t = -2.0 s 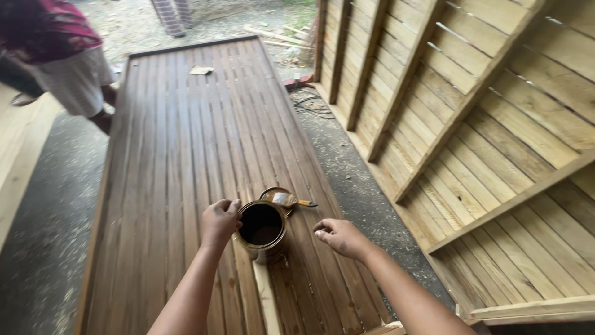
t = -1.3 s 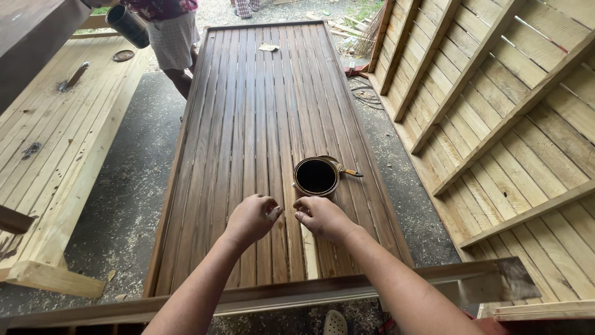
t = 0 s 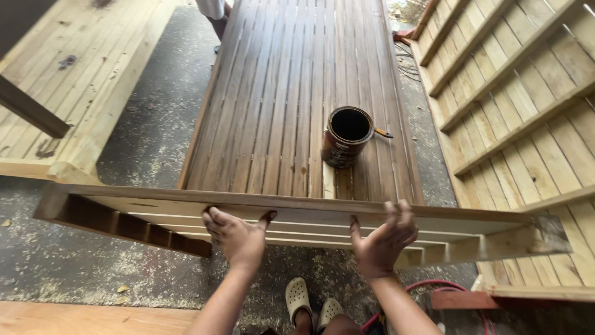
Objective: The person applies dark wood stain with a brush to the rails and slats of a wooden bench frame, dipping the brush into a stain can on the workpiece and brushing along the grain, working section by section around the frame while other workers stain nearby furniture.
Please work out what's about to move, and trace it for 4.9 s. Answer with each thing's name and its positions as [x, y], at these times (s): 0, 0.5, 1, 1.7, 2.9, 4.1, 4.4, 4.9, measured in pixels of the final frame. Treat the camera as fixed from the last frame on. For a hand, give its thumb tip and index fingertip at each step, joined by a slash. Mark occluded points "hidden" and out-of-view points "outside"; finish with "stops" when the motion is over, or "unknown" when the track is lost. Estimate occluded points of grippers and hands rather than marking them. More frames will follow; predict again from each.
dark-stained slatted wooden bench frame: [303, 98] [301, 109] [300, 107] [302, 107] [299, 102] [297, 96] [299, 73] [300, 56]
left hand: [269, 214]/[207, 207] [272, 214]/[213, 205] [272, 209]/[203, 202] [276, 212]/[266, 205] [267, 215]/[233, 203] [266, 211]/[256, 209] [282, 143]/[283, 139] [293, 110]/[274, 96]
right hand: [352, 220]/[391, 206] [355, 222]/[438, 216] [347, 214]/[433, 216] [332, 223]/[348, 218] [330, 231]/[348, 229] [339, 211]/[406, 216] [339, 154]/[345, 149] [337, 111]/[346, 111]

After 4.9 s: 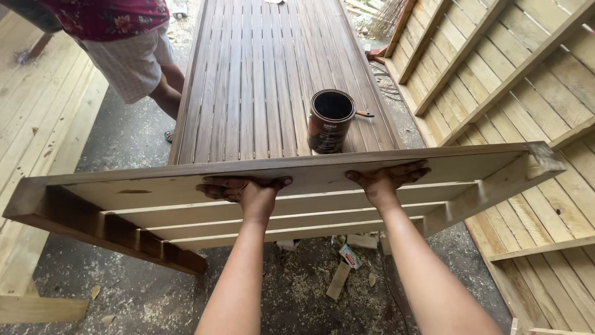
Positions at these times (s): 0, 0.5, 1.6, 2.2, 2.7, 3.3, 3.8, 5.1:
dark-stained slatted wooden bench frame: [277, 98] [278, 99] [278, 86] stops
paintbrush with yellow handle: [360, 114] [360, 114] [360, 114] [360, 114] [360, 114] [332, 132] [327, 145] [295, 159]
left hand: [291, 179]/[262, 162] [277, 180]/[264, 177] [388, 111]/[373, 101] [379, 102]/[366, 97] [377, 113]/[367, 106] [351, 143]/[350, 133] [344, 148]/[343, 149] [291, 166]/[289, 166]
right hand: [344, 172]/[351, 167] [361, 198]/[418, 161] [429, 109]/[421, 99] [449, 95]/[438, 82] [424, 86]/[411, 75] [379, 95]/[370, 90] [376, 119]/[367, 117] [350, 100]/[340, 98]

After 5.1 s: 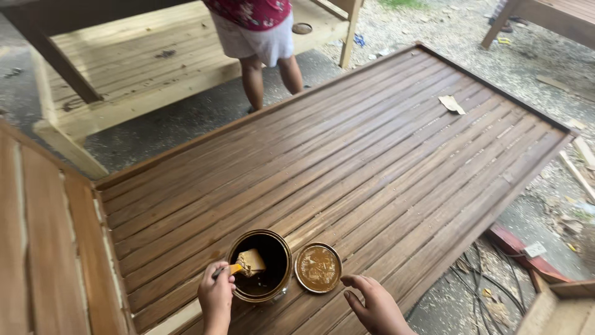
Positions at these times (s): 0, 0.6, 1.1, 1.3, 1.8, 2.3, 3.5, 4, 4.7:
paintbrush with yellow handle: [242, 266] [236, 265] [243, 263] [242, 254] [207, 194] outside [59, 198] [43, 167] [77, 154]
left hand: [225, 268]/[227, 265] [232, 274]/[227, 266] [210, 267]/[231, 268] [207, 272]/[222, 268] [161, 225]/[177, 230] outside [40, 219]/[55, 213] [20, 181]/[30, 174] [52, 175]/[66, 170]
right hand: [345, 293]/[342, 275] [337, 294]/[334, 277] [333, 291]/[331, 273] [324, 306]/[324, 288] outside outside [42, 295]/[58, 286] [37, 250]/[55, 242] [41, 275]/[64, 267]

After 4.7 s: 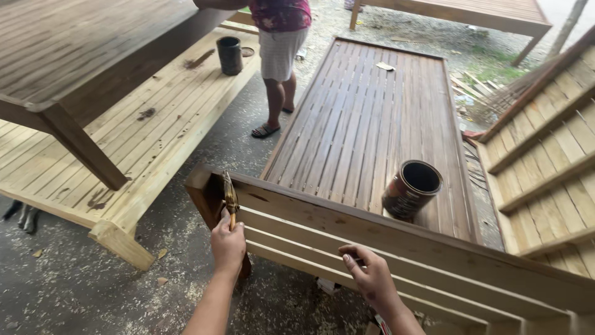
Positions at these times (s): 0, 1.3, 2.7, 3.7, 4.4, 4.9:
paintbrush with yellow handle: [231, 202] [487, 272] [543, 288] [341, 227] [263, 208] [222, 225]
left hand: [239, 222]/[235, 217] [511, 317]/[485, 284] [530, 306]/[521, 292] [328, 244]/[327, 232] [252, 224]/[252, 218] [221, 248]/[223, 248]
right hand: [346, 257]/[343, 251] outside outside [418, 298]/[411, 291] [394, 292]/[387, 285] [353, 280]/[349, 275]

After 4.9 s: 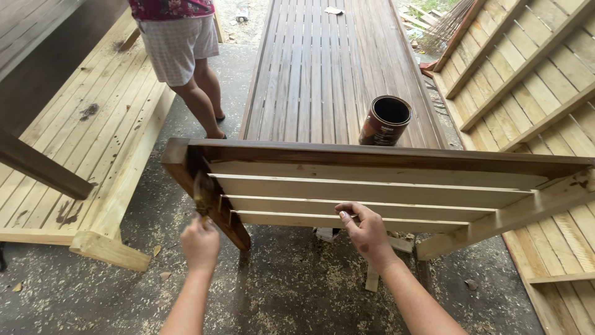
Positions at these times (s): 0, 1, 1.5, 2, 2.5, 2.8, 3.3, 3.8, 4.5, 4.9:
paintbrush with yellow handle: [202, 199] [293, 180] [415, 188] [500, 200] [462, 190] [504, 196] [498, 194] [513, 183] [490, 203] [474, 196]
left hand: [207, 221]/[209, 221] [314, 198]/[313, 195] [437, 210]/[431, 204] [507, 229]/[509, 230] [452, 209]/[446, 208] [494, 218]/[487, 204] [489, 221]/[485, 201] [502, 210]/[498, 189] [479, 227]/[475, 207] [456, 215]/[456, 195]
right hand: [342, 212]/[337, 210] [403, 224]/[397, 221] [499, 243]/[491, 237] [562, 265]/[548, 260] [551, 261]/[538, 257] [551, 258]/[536, 256] [550, 259]/[538, 255] [547, 264]/[533, 260] [548, 267]/[535, 263] [541, 258]/[527, 254]

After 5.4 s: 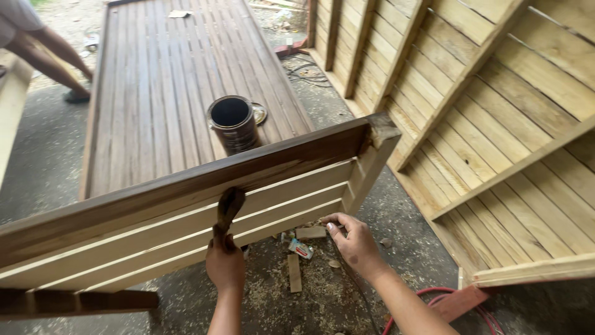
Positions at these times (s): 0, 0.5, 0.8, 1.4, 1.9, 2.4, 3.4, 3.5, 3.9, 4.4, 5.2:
paintbrush with yellow handle: [225, 216] [250, 208] [266, 194] [272, 193] [220, 217] [241, 205] [224, 197] [206, 206] [186, 219] [184, 209] [225, 195]
left hand: [231, 235]/[221, 222] [230, 239]/[242, 218] [255, 222]/[262, 206] [257, 217]/[269, 195] [219, 254]/[217, 221] [227, 233]/[237, 209] [207, 224]/[217, 211] [187, 235]/[198, 219] [169, 247]/[180, 221] [167, 233]/[164, 198] [211, 211]/[214, 195]
right hand: [330, 224]/[325, 221] [316, 225]/[311, 224] [345, 226]/[340, 225] [352, 218]/[345, 218] [333, 222]/[328, 220] [338, 225]/[335, 225] [334, 213]/[328, 212] [327, 214]/[320, 213] [282, 213]/[280, 209] [259, 207]/[263, 201] [276, 204]/[279, 198]

